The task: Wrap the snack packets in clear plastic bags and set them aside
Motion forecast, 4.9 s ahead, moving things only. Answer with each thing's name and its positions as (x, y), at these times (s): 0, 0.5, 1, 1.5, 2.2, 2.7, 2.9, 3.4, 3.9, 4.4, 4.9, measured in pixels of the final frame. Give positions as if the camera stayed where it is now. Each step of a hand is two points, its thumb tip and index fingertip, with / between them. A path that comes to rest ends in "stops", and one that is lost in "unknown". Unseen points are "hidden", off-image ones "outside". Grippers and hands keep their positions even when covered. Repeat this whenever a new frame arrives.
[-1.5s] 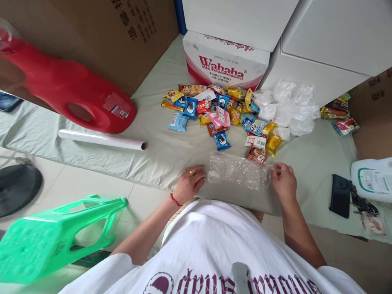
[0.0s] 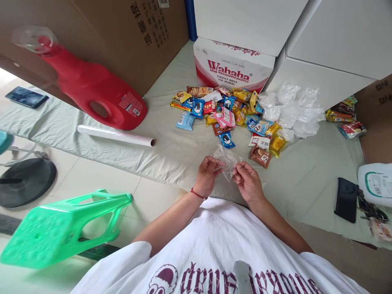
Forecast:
clear plastic sheet: (227, 163) (223, 168) (226, 163) (227, 165) (230, 160) (225, 166) (222, 170) (230, 173) (218, 174) (215, 172) (215, 172)
blue Oreo snack packet: (227, 140) (227, 140) (227, 140) (227, 140) (227, 140) (227, 140) (227, 140) (227, 140) (227, 140) (223, 136) (210, 163)
left hand: (217, 158)/(215, 163) (194, 148)/(191, 154) (203, 143)/(202, 147) (216, 162)/(223, 152) (205, 157)/(204, 161) (199, 160)/(205, 163) (193, 156)/(202, 156) (204, 165)/(208, 159) (198, 182)/(194, 171) (213, 163)/(215, 152) (208, 159)/(211, 149)
right hand: (238, 165)/(237, 167) (257, 158)/(257, 161) (240, 157)/(236, 148) (234, 160)/(229, 159) (259, 170)/(258, 170) (239, 180)/(238, 161) (233, 199)/(225, 192) (219, 179)/(214, 174) (230, 162)/(223, 159) (223, 138)/(229, 133) (217, 171)/(214, 156)

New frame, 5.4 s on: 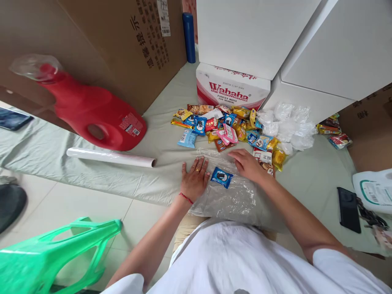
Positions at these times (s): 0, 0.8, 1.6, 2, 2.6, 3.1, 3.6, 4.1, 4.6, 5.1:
clear plastic sheet: (233, 189) (233, 189) (233, 189) (233, 189) (233, 189) (233, 189) (221, 185) (217, 180) (222, 175) (225, 172)
reddish-brown snack packet: (222, 145) (234, 152) (225, 181) (219, 179) (222, 182) (219, 182) (224, 182) stops
left hand: (209, 173)/(210, 160) (208, 175)/(208, 162) (208, 175)/(207, 163) (207, 176)/(208, 163) (207, 175)/(207, 163) (206, 175)/(207, 163) (196, 179)/(203, 172) (179, 185)/(191, 173) (211, 207)/(216, 202) (200, 176)/(197, 180)
right hand: (232, 162)/(224, 155) (234, 155)/(232, 158) (224, 188)/(226, 176) (216, 184)/(220, 169) (218, 193)/(216, 174) (216, 192)/(216, 172) (240, 210)/(233, 209) (236, 173)/(241, 179) (233, 173)/(239, 180) (238, 174)/(244, 182)

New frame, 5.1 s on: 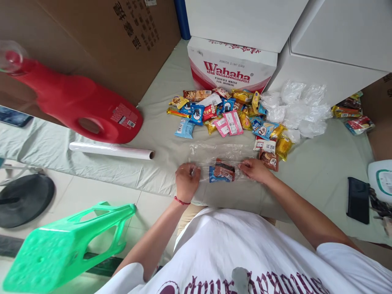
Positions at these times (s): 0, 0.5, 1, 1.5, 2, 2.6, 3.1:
clear plastic sheet: (222, 165) (219, 167) (219, 169) (224, 172) (231, 169) (212, 172) (209, 177)
reddish-brown snack packet: (224, 170) (222, 171) (217, 172) (223, 174) (226, 176) (220, 177) (219, 176)
left hand: (198, 168)/(196, 171) (192, 166)/(193, 166) (171, 174)/(167, 170) (214, 175)/(219, 168) (220, 173)/(222, 170) (207, 169)/(203, 156) (195, 165)/(192, 166)
right hand: (238, 165)/(245, 173) (226, 170)/(224, 167) (217, 165)/(220, 168) (222, 162)/(223, 165) (224, 154)/(224, 154) (224, 183)/(213, 175) (225, 184)/(212, 181)

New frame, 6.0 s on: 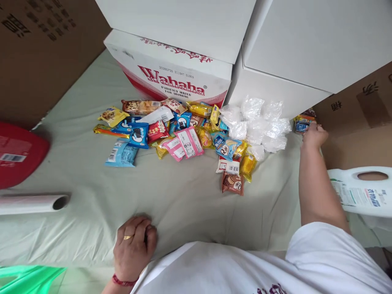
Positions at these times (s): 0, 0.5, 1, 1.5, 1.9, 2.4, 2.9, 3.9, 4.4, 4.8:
second clear plastic sheet: (256, 152) (259, 156) (193, 204) (197, 205) (202, 208) (193, 208) (199, 207) (197, 206) (200, 211) (203, 215)
left hand: (149, 226)/(152, 223) (150, 228)/(155, 225) (190, 206)/(190, 201) (188, 203)/(190, 202) (189, 206)/(188, 205) (181, 205)/(179, 207) (178, 208)/(179, 208) (176, 201)/(175, 207) (189, 214)/(184, 209) (154, 197)/(160, 204)
right hand: (313, 124)/(307, 130) (263, 156)/(264, 158) (203, 207)/(208, 205) (204, 209)/(206, 204) (215, 210)/(216, 204) (208, 206)/(210, 198) (217, 202)/(218, 184) (223, 205)/(226, 186) (205, 214)/(209, 205) (241, 209)/(244, 206)

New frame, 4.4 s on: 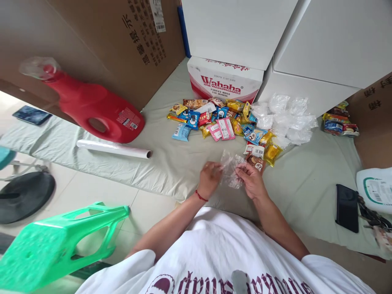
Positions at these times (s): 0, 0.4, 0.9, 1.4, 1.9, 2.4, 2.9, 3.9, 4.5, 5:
second clear plastic sheet: (232, 169) (232, 174) (230, 181) (205, 183) (199, 175) (205, 183) (213, 174) (204, 170) (217, 172) (212, 177)
left hand: (224, 168)/(219, 168) (202, 153)/(203, 162) (197, 201)/(197, 208) (182, 190)/(185, 188) (192, 149)/(195, 162) (186, 153)/(193, 161) (193, 152)/(192, 160) (163, 183)/(162, 186) (197, 165)/(199, 156) (202, 163)/(205, 155)
right hand: (236, 168)/(237, 168) (263, 175)/(265, 177) (266, 164)/(265, 167) (213, 150)/(218, 153) (228, 147)/(229, 149) (222, 164)/(219, 162) (238, 149)/(241, 151) (246, 148)/(245, 150) (242, 181)/(248, 183) (241, 137)/(243, 140)

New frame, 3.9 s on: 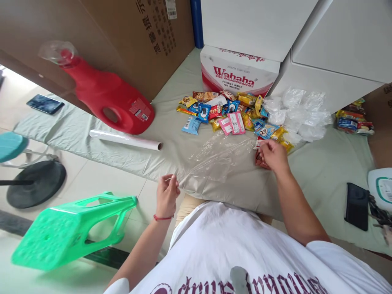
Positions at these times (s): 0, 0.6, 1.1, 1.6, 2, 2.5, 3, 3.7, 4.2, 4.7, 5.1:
second clear plastic sheet: (217, 163) (229, 166) (224, 171) (224, 171) (224, 171) (224, 171) (224, 171) (224, 171) (222, 168) (219, 158) (223, 158)
pink snack packet: (236, 123) (236, 123) (236, 123) (239, 123) (232, 115) (227, 157) (216, 162) (218, 161) (224, 162) stops
pink snack packet: (227, 126) (227, 126) (227, 126) (227, 126) (226, 127) (216, 157) (211, 163) (216, 164) hidden hidden hidden
left hand: (176, 175)/(174, 178) (207, 158)/(210, 149) (213, 157)/(216, 149) (215, 156)/(216, 147) (215, 157)/(216, 147) (213, 155)/(215, 146) (205, 155)/(210, 146) (204, 155)/(209, 146) (199, 198)/(205, 180) unknown
right hand: (259, 143)/(257, 146) (255, 176)/(259, 179) (255, 132)/(255, 136) (236, 116)/(237, 128) (222, 120)/(237, 117) (234, 165)/(224, 145) (221, 170)/(215, 153) (218, 170)/(218, 151) (242, 188)/(235, 187) (244, 157)/(244, 157) (233, 141)/(231, 132)

